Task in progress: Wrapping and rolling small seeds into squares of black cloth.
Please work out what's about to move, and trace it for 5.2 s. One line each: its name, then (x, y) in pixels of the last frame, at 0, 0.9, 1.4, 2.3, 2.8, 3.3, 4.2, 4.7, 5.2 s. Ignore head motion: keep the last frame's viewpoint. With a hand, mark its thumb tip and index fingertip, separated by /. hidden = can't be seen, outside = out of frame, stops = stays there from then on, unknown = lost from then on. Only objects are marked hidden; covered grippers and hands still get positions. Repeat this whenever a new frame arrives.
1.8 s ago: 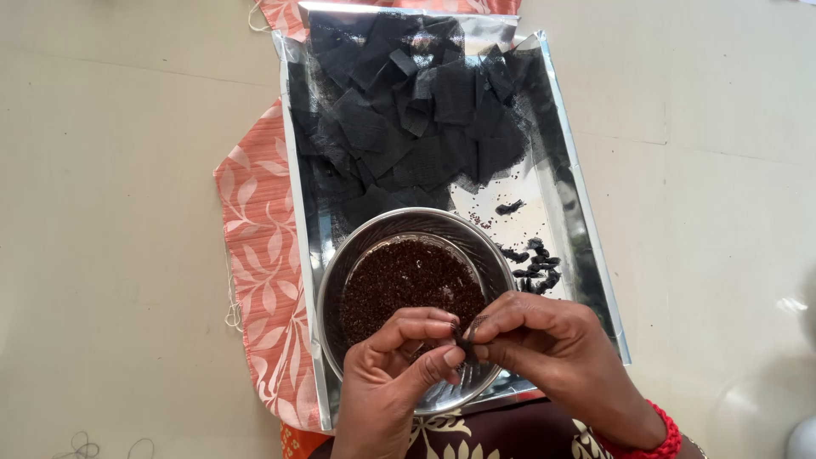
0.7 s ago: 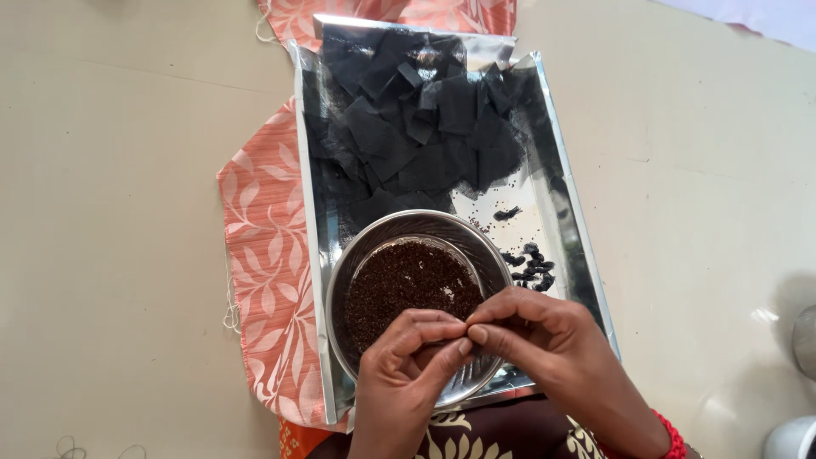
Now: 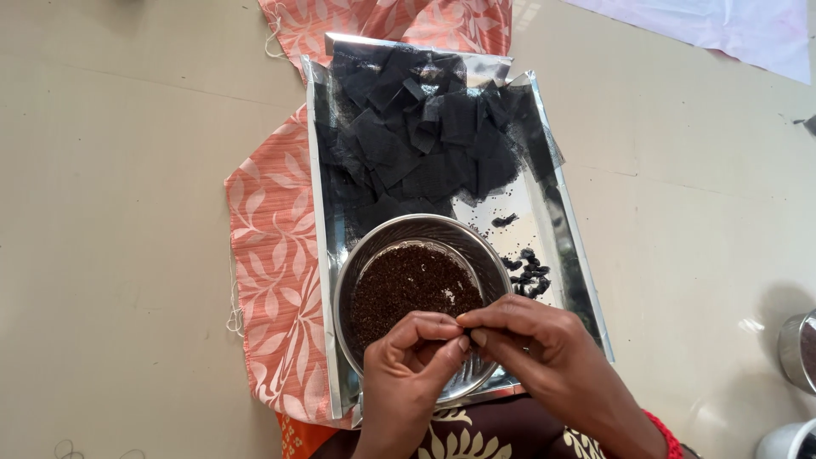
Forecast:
black cloth square with seeds: (465, 333) (480, 339) (482, 351) (481, 350) (477, 347) (482, 348) (481, 356) stops
left hand: (461, 343)/(458, 337) (475, 352)/(472, 350) (472, 355)/(472, 348) (472, 350)/(472, 345) (478, 362)/(469, 350) (474, 357)/(476, 347) (475, 366)/(459, 345) (463, 351)/(450, 324) (477, 367)/(462, 332)
right hand: (482, 340)/(466, 323) (493, 339)/(482, 338) (493, 376)/(486, 345) (483, 405)/(477, 332) (484, 344)/(493, 377) (491, 364)/(507, 362) (489, 380)/(501, 366) (489, 368)/(477, 323) (493, 349)/(495, 371)

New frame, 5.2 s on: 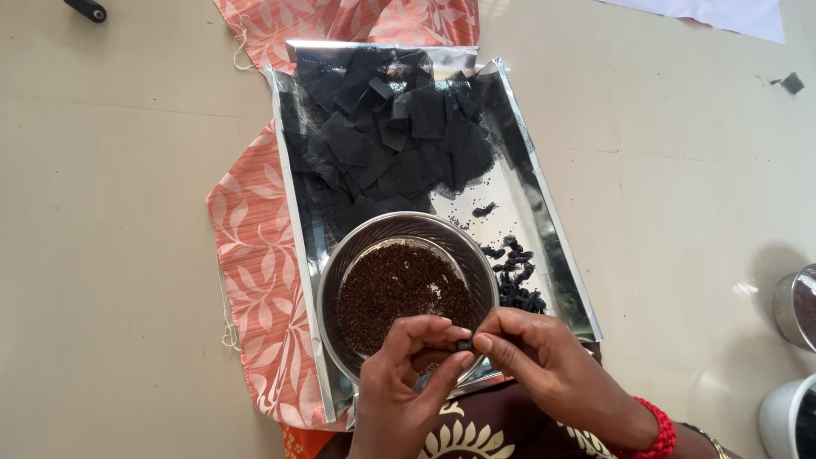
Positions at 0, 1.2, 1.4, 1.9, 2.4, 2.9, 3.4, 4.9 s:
black cloth square with seeds: (464, 344) (467, 351) (483, 346) hidden hidden hidden hidden hidden
black cloth square with seeds: hidden hidden hidden hidden hidden hidden (478, 195) (403, 278)
left hand: (466, 359)/(448, 326) (453, 361)/(436, 338) (475, 351)/(463, 344) (472, 346)/(464, 312) (478, 378)/(476, 372) (495, 373)/(486, 375) (440, 314)/(431, 283) (397, 283)/(406, 268)
right hand: (480, 340)/(484, 361) (493, 372)/(482, 330) (512, 358)/(499, 341) (530, 294)/(527, 271) (472, 190)/(461, 172) (437, 179)/(417, 154) (473, 216)/(466, 194) (416, 303)/(407, 289)

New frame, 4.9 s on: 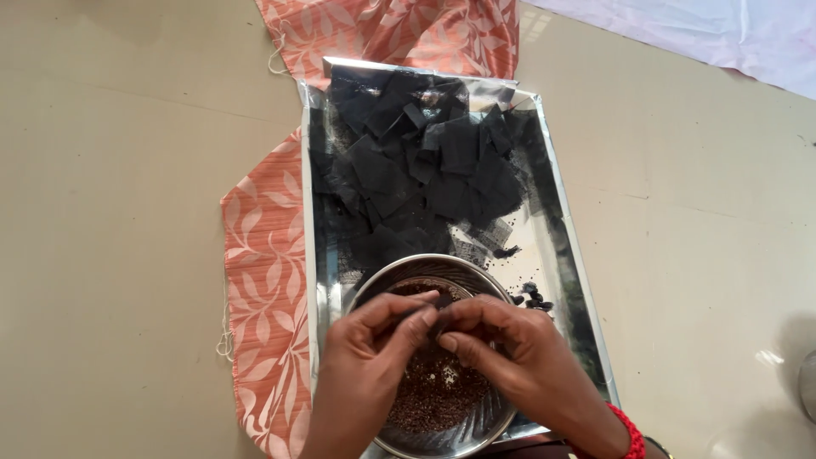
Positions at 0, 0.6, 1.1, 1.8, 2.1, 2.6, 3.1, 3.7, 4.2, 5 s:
black cloth square with seeds: (437, 315) (385, 350) (451, 350) (453, 346) (450, 346) (454, 348) (456, 347) (458, 352) (451, 355) (451, 360)
left hand: (432, 322)/(440, 304) (371, 340)/(378, 329) (435, 339)/(447, 322) (444, 339)/(462, 325) (444, 340)/(460, 327) (447, 341)/(462, 325) (446, 341)/(461, 328) (440, 353)/(446, 350) (439, 352)/(453, 344) (443, 362)/(453, 351)
right hand: (449, 344)/(439, 326) (418, 375)/(408, 357) (494, 356)/(485, 347) (488, 356)/(468, 335) (478, 358)/(462, 331) (477, 360)/(472, 331) (481, 354)/(472, 327) (472, 351)/(458, 342) (475, 358)/(464, 336) (472, 360)/(463, 352)

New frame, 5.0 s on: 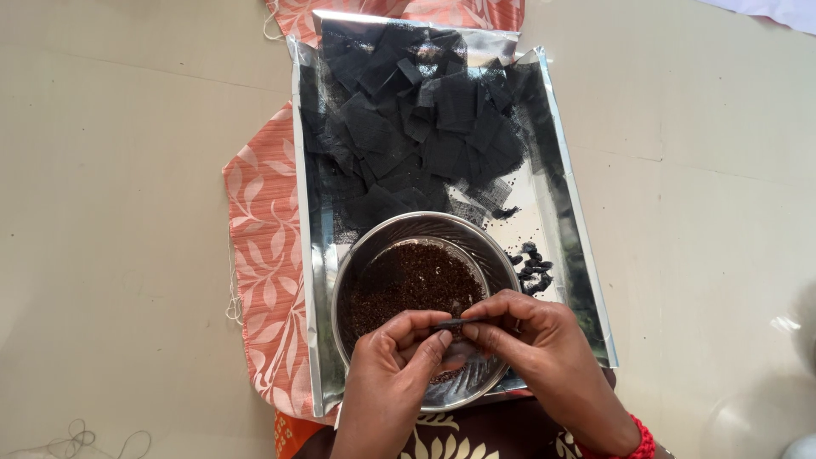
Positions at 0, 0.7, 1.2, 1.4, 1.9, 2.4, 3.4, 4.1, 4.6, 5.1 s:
black cloth square with seeds: (454, 331) (445, 337) (445, 336) (454, 331) (464, 340) (463, 334) (471, 331) (469, 341) (473, 349) (464, 336)
left hand: (446, 333)/(456, 323) (437, 328)/(446, 322) (439, 339)/(446, 327) (455, 349)/(452, 319) (457, 352)/(462, 338) (458, 336)/(447, 324) (461, 351)/(463, 315) (459, 348)/(458, 339) (461, 358)/(467, 349) (464, 355)/(450, 324)
right hand: (476, 332)/(466, 324) (457, 376)/(448, 324) (474, 346)/(467, 335) (486, 343)/(474, 331) (476, 344)/(467, 331) (475, 341)/(463, 321) (494, 328)/(483, 320) (477, 354)/(468, 330) (503, 370)/(478, 335) (471, 361)/(470, 323)

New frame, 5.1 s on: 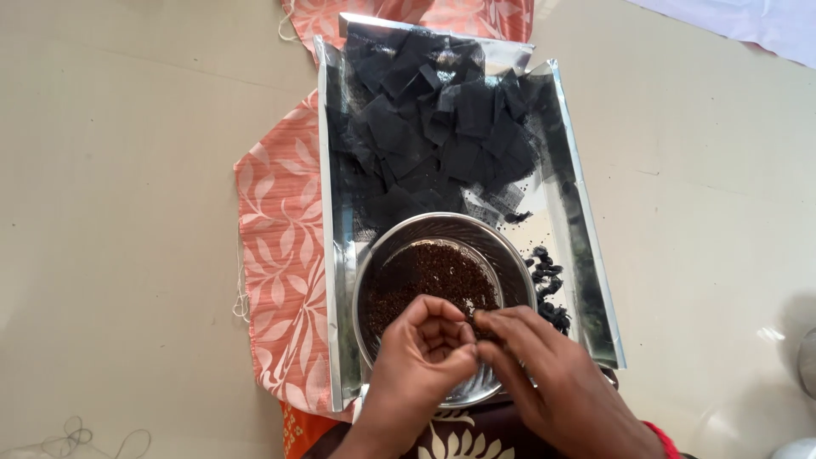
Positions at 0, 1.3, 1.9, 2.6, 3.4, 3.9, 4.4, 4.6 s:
black cloth square with seeds: (477, 331) (481, 359) (472, 358) hidden hidden hidden hidden hidden
black cloth square with seeds: hidden hidden hidden hidden hidden (390, 246) (459, 318) (465, 325)
left hand: (477, 350)/(463, 320) (477, 357)/(464, 325) (460, 353)/(447, 322) (480, 342)/(476, 332) (380, 261)/(371, 255) (380, 258)/(376, 249) (442, 306)/(455, 298) (460, 312)/(474, 307)
right hand: (485, 355)/(483, 319) (492, 378)/(495, 353) (476, 383)/(468, 324) (522, 339)/(531, 348) (480, 344)/(469, 325) (430, 348)/(415, 328) (515, 318)/(500, 308) (491, 326)/(479, 314)

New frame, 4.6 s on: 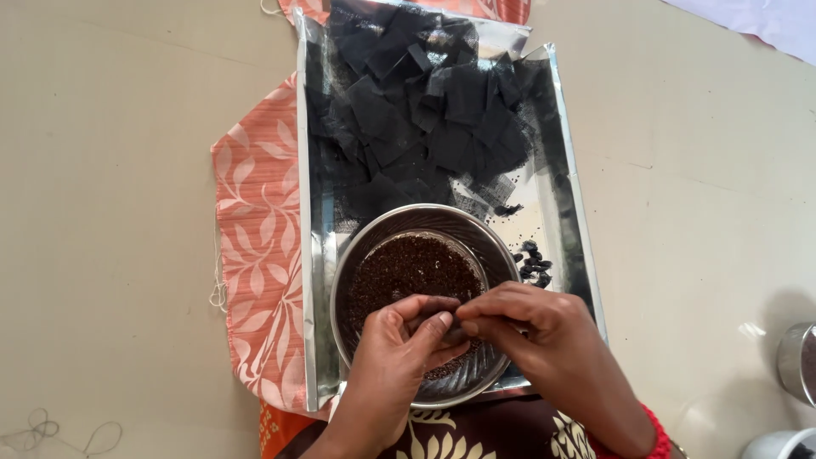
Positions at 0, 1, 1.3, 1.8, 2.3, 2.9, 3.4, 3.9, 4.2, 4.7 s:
black cloth square with seeds: (450, 325) (449, 330) (448, 327) (437, 319) (434, 321) (441, 320) (447, 322) (456, 323) (453, 324) (458, 332)
left hand: (445, 311)/(459, 306) (445, 317)/(467, 313) (441, 316)/(460, 309) (423, 314)/(441, 301) (419, 315)/(428, 302) (424, 323)/(439, 315) (439, 331)/(445, 322) (453, 336)/(451, 319) (451, 331)/(445, 301) (445, 336)/(441, 325)
right hand: (477, 328)/(465, 315) (477, 326)/(465, 315) (495, 321)/(483, 307) (449, 356)/(447, 318) (461, 339)/(451, 322) (466, 328)/(466, 316) (466, 330)/(460, 313) (466, 334)/(460, 303) (467, 336)/(454, 314) (472, 338)/(462, 324)

